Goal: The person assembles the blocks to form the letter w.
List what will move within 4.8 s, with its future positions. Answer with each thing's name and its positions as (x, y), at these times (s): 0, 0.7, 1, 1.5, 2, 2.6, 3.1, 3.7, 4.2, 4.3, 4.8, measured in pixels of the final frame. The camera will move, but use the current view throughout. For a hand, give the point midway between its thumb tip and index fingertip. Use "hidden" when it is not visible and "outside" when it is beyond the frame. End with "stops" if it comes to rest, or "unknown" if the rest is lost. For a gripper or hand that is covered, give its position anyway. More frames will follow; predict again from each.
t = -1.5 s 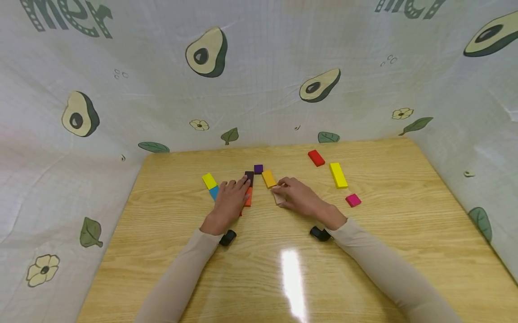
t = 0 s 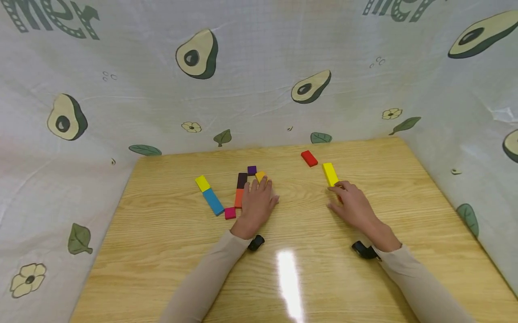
magenta square block: hidden (345, 200) (343, 200) (313, 202) (290, 205) (286, 208) stops
right hand: (332, 199) (348, 202) (344, 203) (316, 204) (292, 208) (288, 211) (287, 211) (311, 190) (329, 179) stops

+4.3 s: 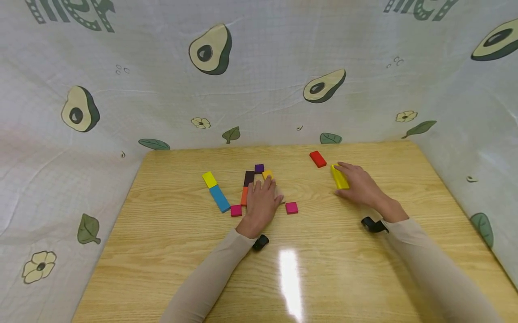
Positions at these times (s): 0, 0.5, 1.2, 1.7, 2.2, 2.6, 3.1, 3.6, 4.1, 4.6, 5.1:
long yellow block: (339, 177) (339, 177) (334, 181) (317, 186) (304, 188) stops
right hand: (339, 180) (342, 180) (337, 183) (320, 188) (306, 192) (304, 192) (305, 188) (321, 167) (324, 160) (319, 160) (319, 160)

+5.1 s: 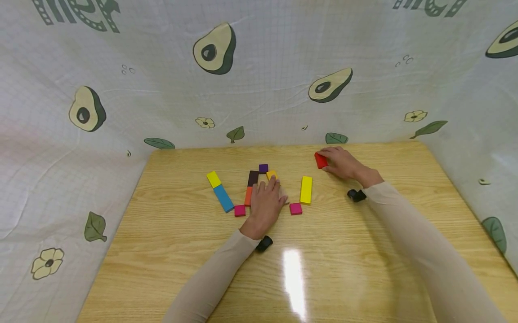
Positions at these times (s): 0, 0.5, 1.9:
red rectangular block: (321, 161) (316, 165) (308, 168)
right hand: (324, 161) (318, 165) (310, 169)

